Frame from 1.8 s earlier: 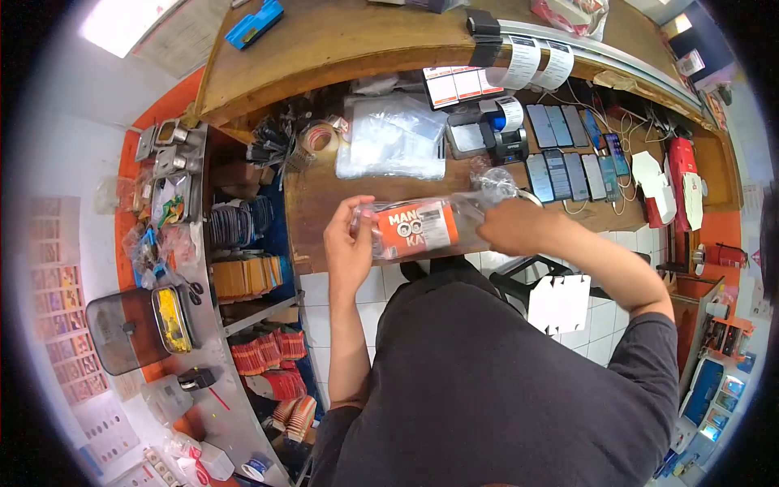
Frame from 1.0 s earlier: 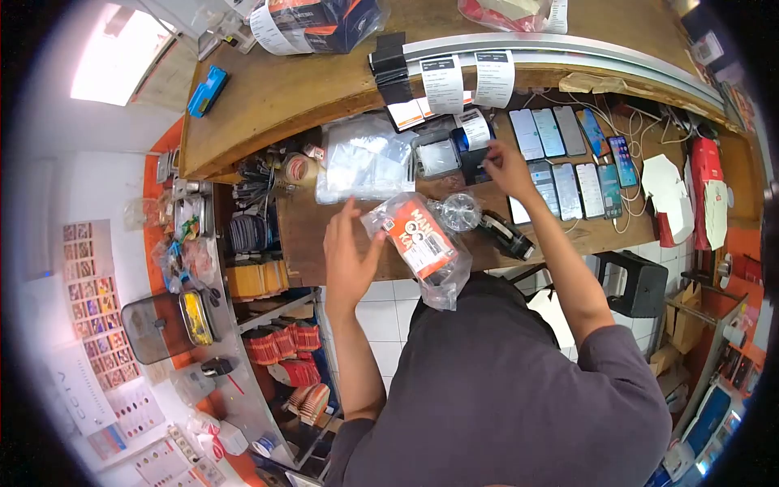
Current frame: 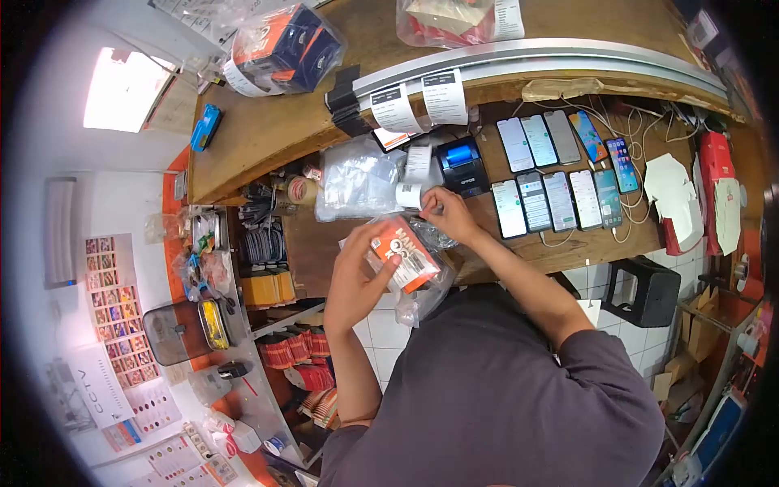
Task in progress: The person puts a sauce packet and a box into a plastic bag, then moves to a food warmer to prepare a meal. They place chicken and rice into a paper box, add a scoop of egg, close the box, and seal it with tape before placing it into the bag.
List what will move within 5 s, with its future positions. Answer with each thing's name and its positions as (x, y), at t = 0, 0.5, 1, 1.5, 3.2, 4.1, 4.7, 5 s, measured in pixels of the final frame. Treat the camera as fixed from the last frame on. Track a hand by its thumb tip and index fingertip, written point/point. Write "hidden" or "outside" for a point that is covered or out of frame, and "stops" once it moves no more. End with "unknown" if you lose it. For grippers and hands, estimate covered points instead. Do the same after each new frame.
white paper receipt: (414, 179) (431, 230) (430, 245) (472, 226) (328, 470) outside outside outside
left hand: (400, 256)/(390, 222) (424, 234)/(420, 220) (428, 233)/(428, 236) (445, 222)/(438, 219) (332, 479)/(320, 477) outside outside outside
right hand: (424, 210)/(429, 201) (444, 233)/(445, 213) (438, 244)/(443, 234) (486, 222)/(475, 207) (288, 424)/(280, 420) (328, 466)/(328, 466) outside outside

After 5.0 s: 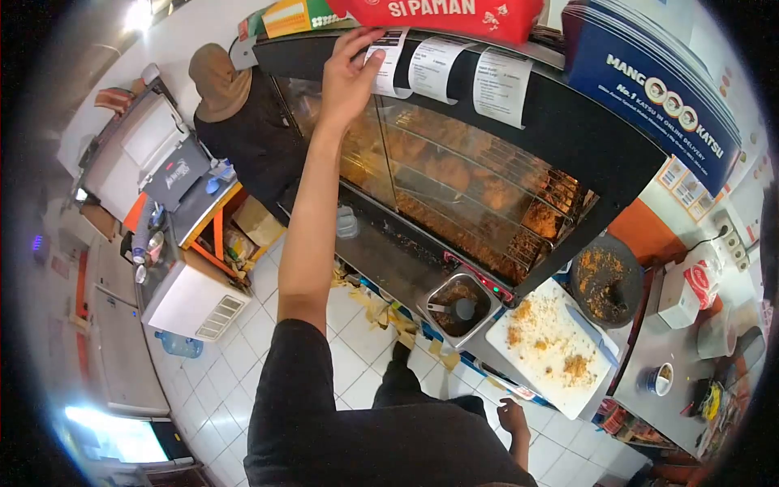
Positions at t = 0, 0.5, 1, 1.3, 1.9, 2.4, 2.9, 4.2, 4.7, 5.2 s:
red paper meal box with white inside: hidden hidden hidden hidden hidden outside hidden (287, 243) (318, 277) (278, 281)
left hand: (382, 51)/(378, 28) (374, 55)/(387, 30) (354, 71)/(356, 39) (120, 259)/(85, 231) outside outside unknown
right hand: (498, 406)/(500, 399) (492, 413)/(500, 406) (449, 395)/(459, 389) (440, 408)/(448, 407) (436, 408)/(443, 407) (421, 405)/(427, 403) unknown

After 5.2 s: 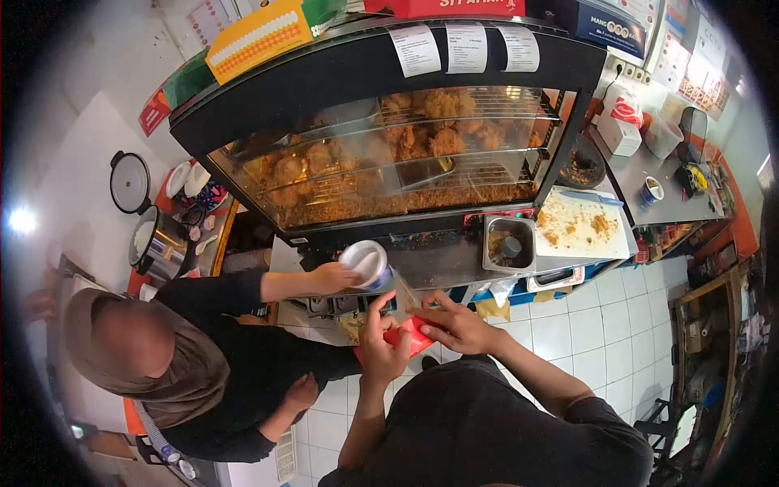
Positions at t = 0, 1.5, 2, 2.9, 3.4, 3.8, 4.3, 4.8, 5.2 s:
red paper meal box with white inside: (402, 331) (496, 262) (510, 267) (438, 279) (379, 298) (381, 270) (380, 267) (382, 249) (382, 249)
left hand: (402, 323)/(392, 289) (516, 265)/(522, 264) (495, 325)/(496, 319) (434, 275)/(438, 264) (405, 285)/(408, 286) (363, 278)/(356, 274) (356, 289)/(356, 291) (349, 304)/(342, 306) (505, 274)/(498, 276)
right hand: (424, 337)/(414, 312) (536, 282)/(535, 260) (557, 229)/(544, 218) (480, 297)/(467, 273) (415, 297)/(410, 267) (408, 283)/(420, 255) (416, 283)/(416, 275) (563, 207)/(560, 208) (544, 158)/(545, 153)

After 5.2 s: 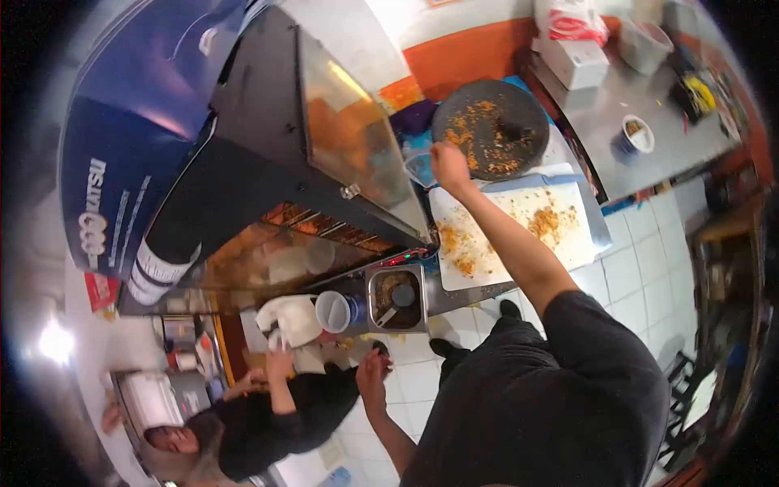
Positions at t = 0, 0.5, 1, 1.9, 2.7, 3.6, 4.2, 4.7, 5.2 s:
piece of fried chicken: hidden hidden hidden hidden (339, 188) (292, 325) (310, 314) stops
left hand: (374, 353)/(376, 347) (481, 244)/(474, 237) (508, 284)/(502, 268) (440, 362)/(425, 344) (370, 393)/(361, 373) (336, 382)/(327, 369) (362, 352)/(330, 326) (445, 263)/(429, 252) (288, 306)/(274, 299)
right hand: (435, 159)/(437, 151) (514, 253)/(509, 243) (474, 228)/(450, 207) (328, 272)/(323, 226) (326, 207)/(331, 182) (291, 332)/(280, 326) (348, 296)/(349, 277) (454, 324)/(443, 292) (453, 180)/(441, 162)

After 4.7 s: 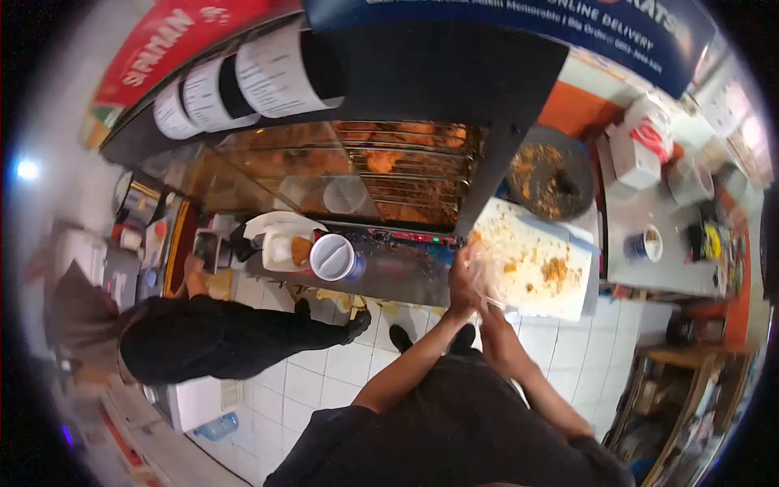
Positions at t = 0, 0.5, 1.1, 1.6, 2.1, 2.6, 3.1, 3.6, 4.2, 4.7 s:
white paper receipt: (174, 112) (174, 112) (198, 159) hidden hidden hidden hidden hidden hidden (661, 268)
red paper meal box with white inside: (286, 247) (286, 247) (286, 247) (287, 247) (296, 251) (277, 264) (279, 294) (497, 333) (671, 311) (676, 237)
stack of blue and white paper cups: (333, 257) (333, 257) (333, 257) (333, 257) (350, 254) stops
piece of fried chicken: (301, 250) (301, 250) (301, 250) (301, 250) (307, 252) (294, 259) (295, 286) (500, 331) (667, 317) (676, 236)
left hand: (488, 262)/(476, 245) (335, 228)/(321, 213) (187, 182)/(187, 169) (270, 246)/(269, 253) (269, 249)/(270, 248) (246, 267)/(249, 271) (239, 296)/(243, 298) (451, 315)/(444, 315) (663, 294)/(656, 295) (673, 250)/(672, 244)
right hand: (480, 319)/(487, 285) (516, 197)/(515, 176) (380, 288)/(371, 265) (368, 298)/(368, 288) (368, 267)/(372, 274) (376, 260)/(376, 261) (391, 259)/(395, 253) (539, 357)/(547, 318) (686, 327)/(680, 320) (695, 263)/(688, 268)

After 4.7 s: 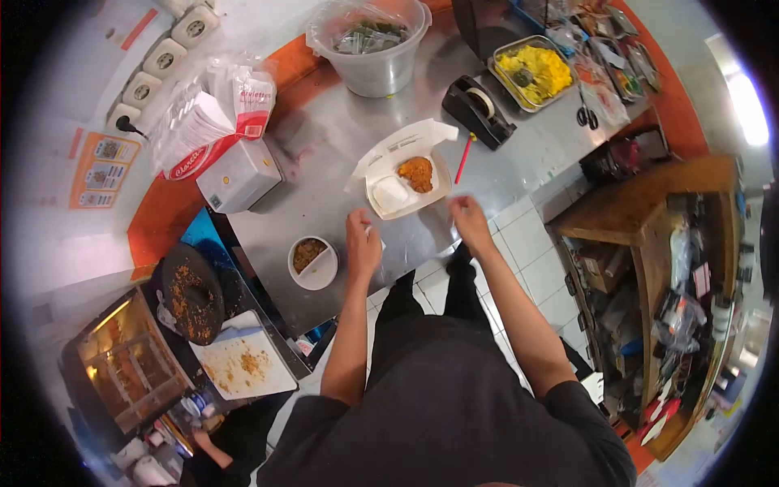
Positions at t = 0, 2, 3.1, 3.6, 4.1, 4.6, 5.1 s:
metal egg scoop: (523, 77) (523, 77) (524, 54) (528, 88) (524, 69) (518, 70) (531, 89)

